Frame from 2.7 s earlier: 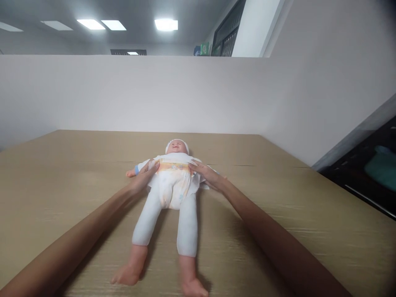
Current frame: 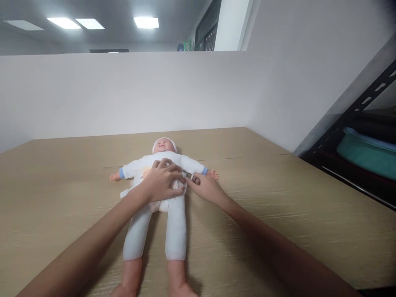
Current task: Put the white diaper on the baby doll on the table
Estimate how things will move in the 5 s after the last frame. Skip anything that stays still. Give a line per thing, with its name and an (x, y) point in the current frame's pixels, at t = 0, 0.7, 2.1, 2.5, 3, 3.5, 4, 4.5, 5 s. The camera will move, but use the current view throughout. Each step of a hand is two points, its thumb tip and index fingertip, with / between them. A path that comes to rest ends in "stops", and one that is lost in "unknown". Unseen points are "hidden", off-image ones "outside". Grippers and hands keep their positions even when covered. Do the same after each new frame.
white diaper: (163, 195) (162, 193) (162, 193) (162, 192) (161, 189) (154, 188) (158, 194) stops
left hand: (184, 188)/(184, 184) (185, 187)/(185, 181) (177, 171)/(178, 164) (171, 168)/(177, 164) (155, 171)/(161, 166) (139, 180)/(138, 174) (134, 187)/(125, 192) (132, 177)/(126, 190) (134, 173)/(132, 185)
right hand: (188, 180)/(195, 186) (189, 180)/(196, 189) (179, 169)/(181, 176) (179, 175)/(173, 173) (179, 178)/(168, 173) (167, 181)/(155, 172) (132, 192)/(139, 191) (139, 192)/(137, 176) (137, 192)/(135, 163)

